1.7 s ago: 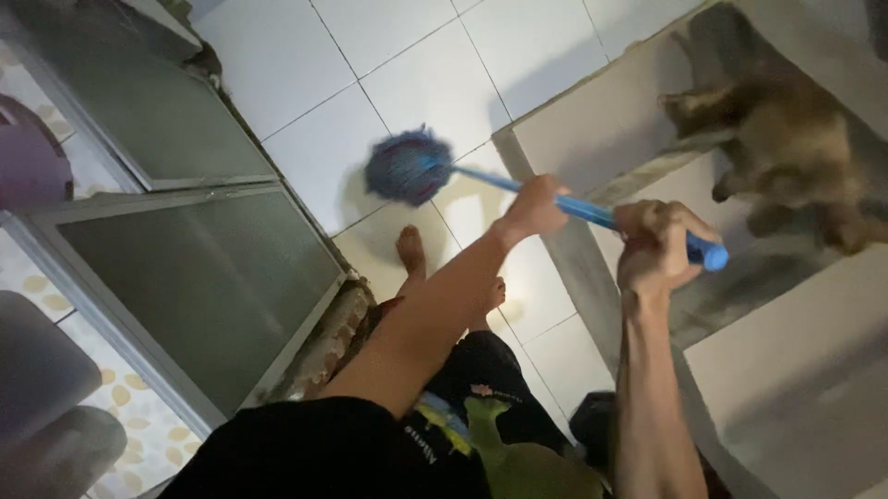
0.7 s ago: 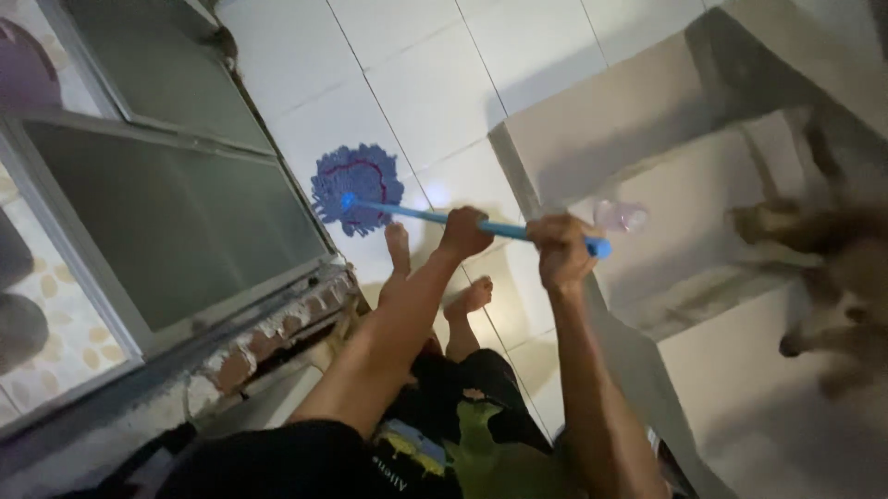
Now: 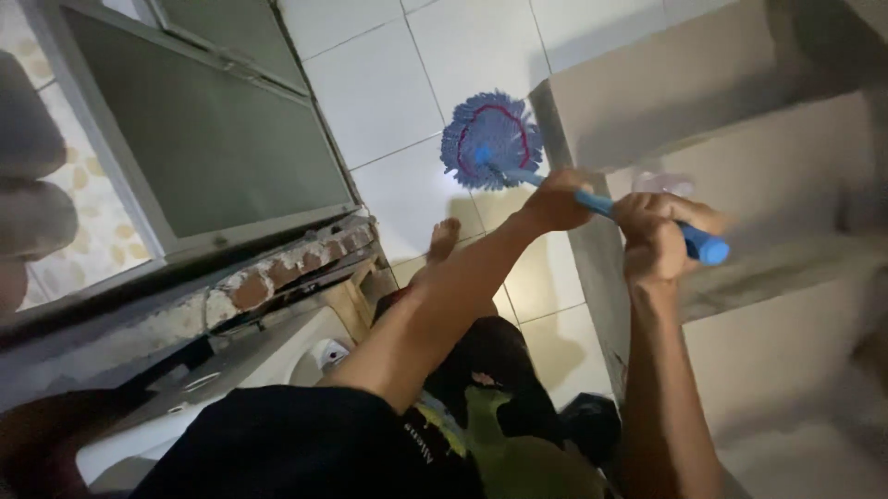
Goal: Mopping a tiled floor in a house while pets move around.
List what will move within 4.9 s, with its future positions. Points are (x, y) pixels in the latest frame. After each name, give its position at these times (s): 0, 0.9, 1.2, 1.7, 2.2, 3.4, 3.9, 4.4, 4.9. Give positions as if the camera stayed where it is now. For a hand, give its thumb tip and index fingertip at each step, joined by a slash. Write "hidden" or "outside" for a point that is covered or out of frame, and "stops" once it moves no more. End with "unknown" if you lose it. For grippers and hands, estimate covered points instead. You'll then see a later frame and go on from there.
blue string mop: (530, 177) (532, 192) (567, 157) (549, 127) (574, 104) (475, 165) (483, 193) (506, 209) (517, 211)
small clear pink plastic bottle: (662, 184) (662, 184) (662, 184) (662, 184) (672, 185) (608, 298) (587, 337) (598, 363) (595, 344)
left hand: (594, 205)/(581, 205) (596, 227)/(594, 213) (599, 202)/(599, 190) (553, 127)/(530, 139) (565, 97)/(550, 115) (472, 159)/(458, 176) (485, 191)/(471, 205) (499, 207)/(489, 218) (513, 213)/(499, 225)
right hand: (660, 218)/(659, 244) (698, 237)/(686, 267) (633, 222)/(643, 220) (648, 208)/(704, 204) (653, 188)/(696, 178) (573, 309)/(599, 270) (554, 348)/(581, 308) (565, 372)/(588, 331) (572, 354)/(605, 330)

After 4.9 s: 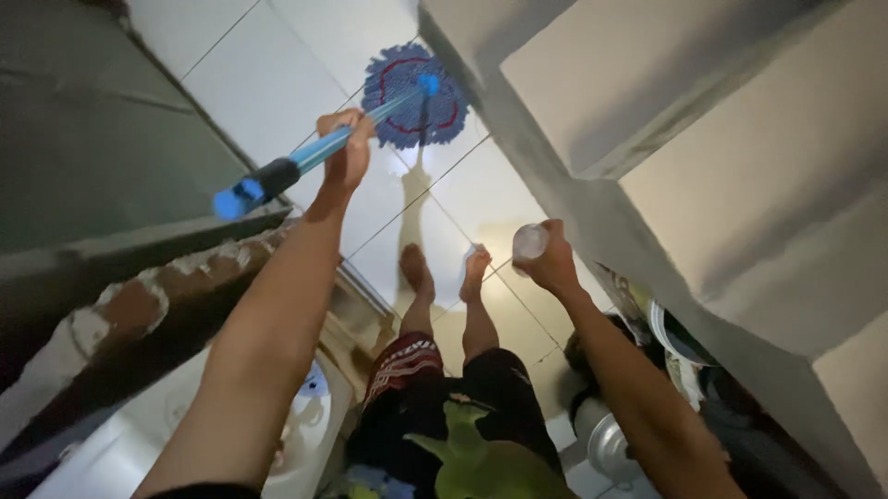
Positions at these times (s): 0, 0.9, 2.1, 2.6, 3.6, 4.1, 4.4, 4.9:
blue string mop: (372, 116) (385, 104) (343, 187) (424, 168) (364, 208) (336, 200) (308, 205) (224, 179)
small clear pink plastic bottle: (531, 244) (607, 76) (593, 83) stops
left hand: (368, 119)/(360, 140) (352, 127)/(351, 142) (439, 193)/(421, 208) (502, 232)/(487, 232) (454, 231)/(438, 235) (379, 204)/(364, 180) (357, 203)/(334, 190) (303, 169)/(270, 159)
right hand: (512, 265)/(538, 227) (593, 79)/(627, 56) (470, 156)/(463, 191) (525, 271)/(510, 299) (517, 209)/(504, 241) (378, 181)/(392, 177) (313, 208)/(306, 178) (87, 171)/(119, 95)

